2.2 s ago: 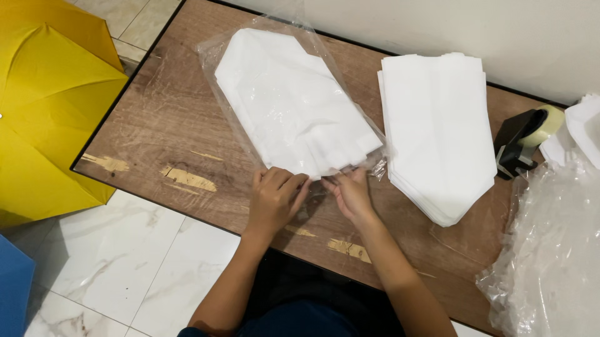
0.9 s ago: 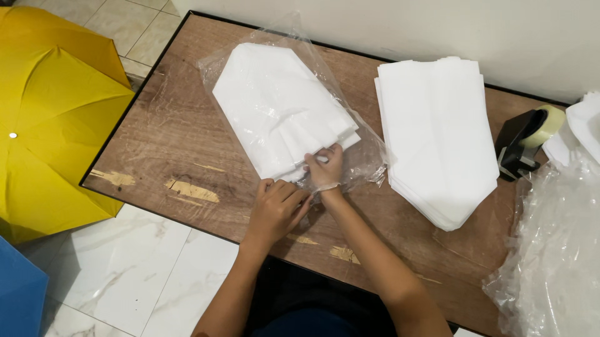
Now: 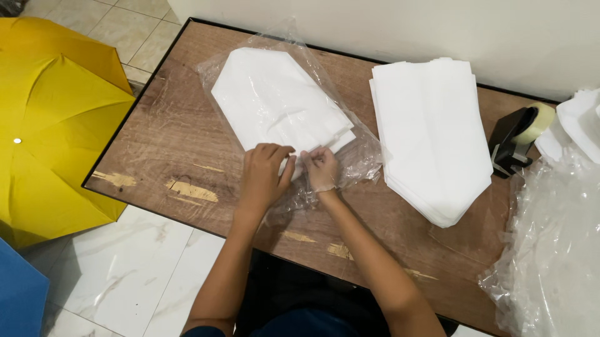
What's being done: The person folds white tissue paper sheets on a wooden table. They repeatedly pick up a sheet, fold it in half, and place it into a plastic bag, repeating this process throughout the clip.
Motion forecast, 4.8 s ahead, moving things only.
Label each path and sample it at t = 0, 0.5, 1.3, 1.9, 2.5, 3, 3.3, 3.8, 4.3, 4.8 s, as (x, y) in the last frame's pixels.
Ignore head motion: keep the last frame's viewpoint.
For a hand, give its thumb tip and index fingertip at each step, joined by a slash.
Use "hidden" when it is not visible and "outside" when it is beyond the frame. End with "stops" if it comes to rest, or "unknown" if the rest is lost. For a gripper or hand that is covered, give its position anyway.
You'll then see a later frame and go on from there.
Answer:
clear plastic bag: (289, 118) (301, 105) stops
white tissue sheet bundle: (281, 112) (292, 103) stops
white tissue sheet bundle: (431, 137) (431, 137) (432, 133) (435, 167) (422, 140) (381, 148) (380, 145) (379, 151) (383, 152) (384, 149)
left hand: (293, 158)/(293, 153) (293, 166)/(291, 148) (303, 170)/(292, 148) (402, 227)/(440, 199) (362, 173)/(377, 154) (325, 130)/(316, 112) (312, 131)/(302, 110) (326, 144)/(304, 114) (350, 191)/(356, 169) (358, 188)/(355, 172)
right hand: (302, 152)/(310, 155) (311, 193)/(305, 165) (411, 215)/(428, 184) (428, 233)/(419, 228) (512, 200)/(555, 193) (472, 180)/(531, 175) (497, 179)/(536, 170) (405, 214)/(415, 171) (425, 202)/(420, 181) (406, 190)/(405, 183)

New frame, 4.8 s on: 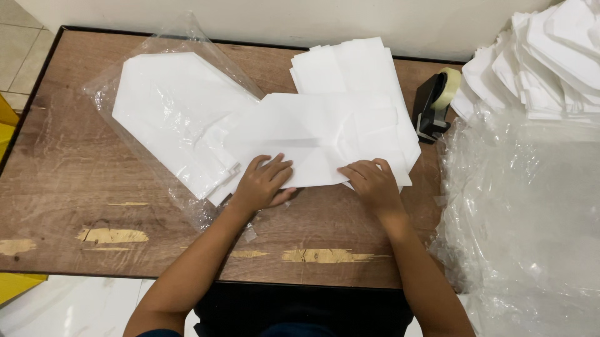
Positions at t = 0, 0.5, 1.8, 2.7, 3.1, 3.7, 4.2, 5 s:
white tissue sheet bundle: (317, 140) (317, 138) (330, 151) (341, 150) (341, 148) (332, 140) (316, 133) (330, 132)
left hand: (297, 189)/(292, 172) (296, 187)/(293, 170) (288, 172)/(296, 165) (291, 176)/(279, 137) (293, 176)/(277, 136) (304, 194)/(299, 167) (268, 160)/(272, 155) (259, 155)/(260, 146)
right hand: (346, 178)/(343, 171) (338, 188)/(338, 172) (366, 161)/(367, 156) (365, 164)/(356, 139) (363, 166)/(355, 140) (367, 166)/(364, 157) (366, 172)/(362, 154) (416, 147)/(423, 144)

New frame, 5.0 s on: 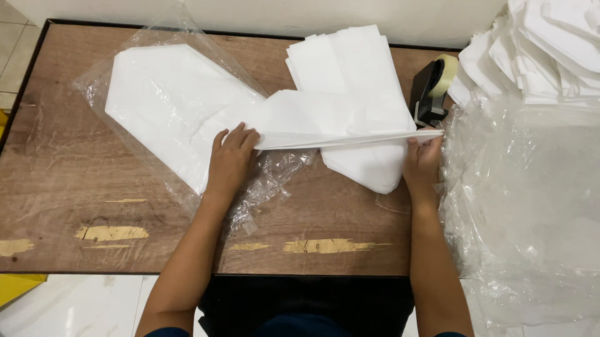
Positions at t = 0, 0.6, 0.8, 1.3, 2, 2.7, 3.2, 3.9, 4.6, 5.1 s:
white tissue sheet bundle: (328, 122) (334, 132) (334, 134) (334, 133) (321, 147) (314, 144) (318, 147) (329, 155) (325, 182) (331, 191)
left hand: (257, 148)/(257, 138) (269, 150)/(280, 134) (273, 155)/(283, 136) (270, 152)/(276, 145) (300, 165)/(292, 154) (285, 154)/(295, 148) (308, 183)/(306, 147) (319, 189)/(300, 149) (305, 174)/(301, 153) (258, 194)/(253, 173)
right hand: (414, 135)/(421, 132) (399, 135)/(401, 126) (386, 139)/(398, 125) (366, 149)/(373, 138) (355, 143)/(361, 132) (326, 169)/(337, 135) (342, 172)/(335, 136) (330, 170)/(351, 138) (330, 172)/(338, 135) (337, 177)/(325, 141)

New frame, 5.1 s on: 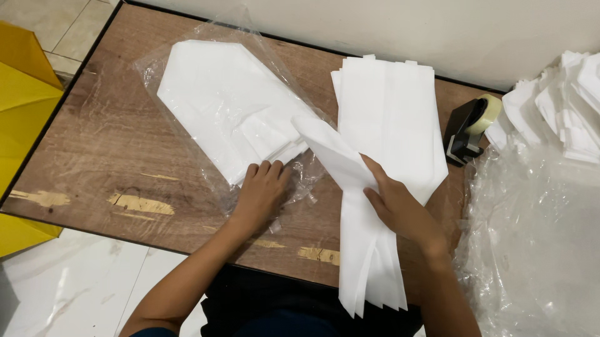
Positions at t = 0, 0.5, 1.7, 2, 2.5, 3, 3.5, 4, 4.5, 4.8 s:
white tissue sheet bundle: (361, 206) (362, 213) (319, 230) (313, 217) (294, 187) (288, 185) (293, 176) (287, 156) (263, 130) (253, 125)
left hand: (285, 195)/(284, 175) (273, 194)/(272, 187) (275, 173)/(282, 163) (278, 182)/(289, 168) (303, 205)/(311, 189) (284, 190)/(294, 171) (280, 176)/(286, 162) (292, 178)/(300, 171) (295, 188)/(303, 180) (298, 188)/(303, 181)
right hand: (369, 194)/(363, 157) (362, 194)/(350, 164) (338, 212)/(334, 169) (341, 187)/(335, 152) (340, 188)/(335, 159) (346, 176)/(338, 163) (400, 179)/(363, 168) (343, 185)/(339, 178) (320, 180)/(317, 169) (304, 170)/(308, 154)

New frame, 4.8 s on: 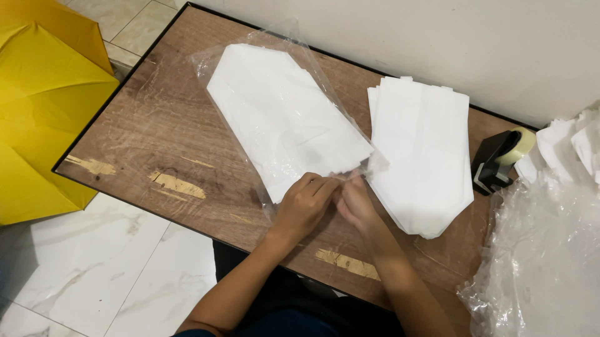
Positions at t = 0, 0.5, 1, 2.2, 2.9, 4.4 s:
clear plastic bag: (283, 120) (284, 118) (285, 118) (288, 121) (287, 118) (324, 123)
white tissue sheet bundle: (292, 126) (284, 115) (278, 114) (281, 111) (281, 107) (329, 122)
white tissue sheet bundle: (422, 154) (422, 154) (422, 154) (422, 154) (422, 154) (436, 166)
left hand: (332, 188)/(337, 183) (336, 187)/(340, 183) (335, 189)/(339, 186) (342, 224)/(325, 195) (339, 228)/(325, 199) (402, 222)/(422, 201)
right hand: (334, 175)/(339, 161) (321, 151)/(326, 151) (320, 147)/(310, 153) (307, 172)/(309, 159) (301, 156)/(307, 159) (401, 227)/(411, 221)

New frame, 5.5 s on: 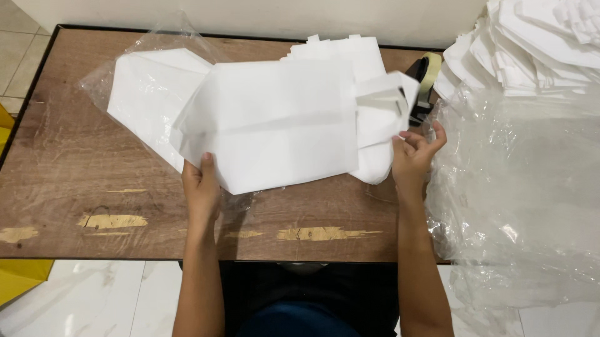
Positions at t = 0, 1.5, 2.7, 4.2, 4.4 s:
white tissue sheet bundle: (281, 124) (302, 157) (306, 164) (304, 160) (301, 163)
left hand: (203, 151)/(203, 140) (284, 210)/(302, 190) (288, 195)/(301, 187) (298, 195)/(308, 192) (296, 199)/(305, 195)
right hand: (396, 139)/(437, 125) (334, 216)/(335, 167) (337, 203)/(331, 161) (352, 214)/(338, 182) (344, 212)/(338, 170)

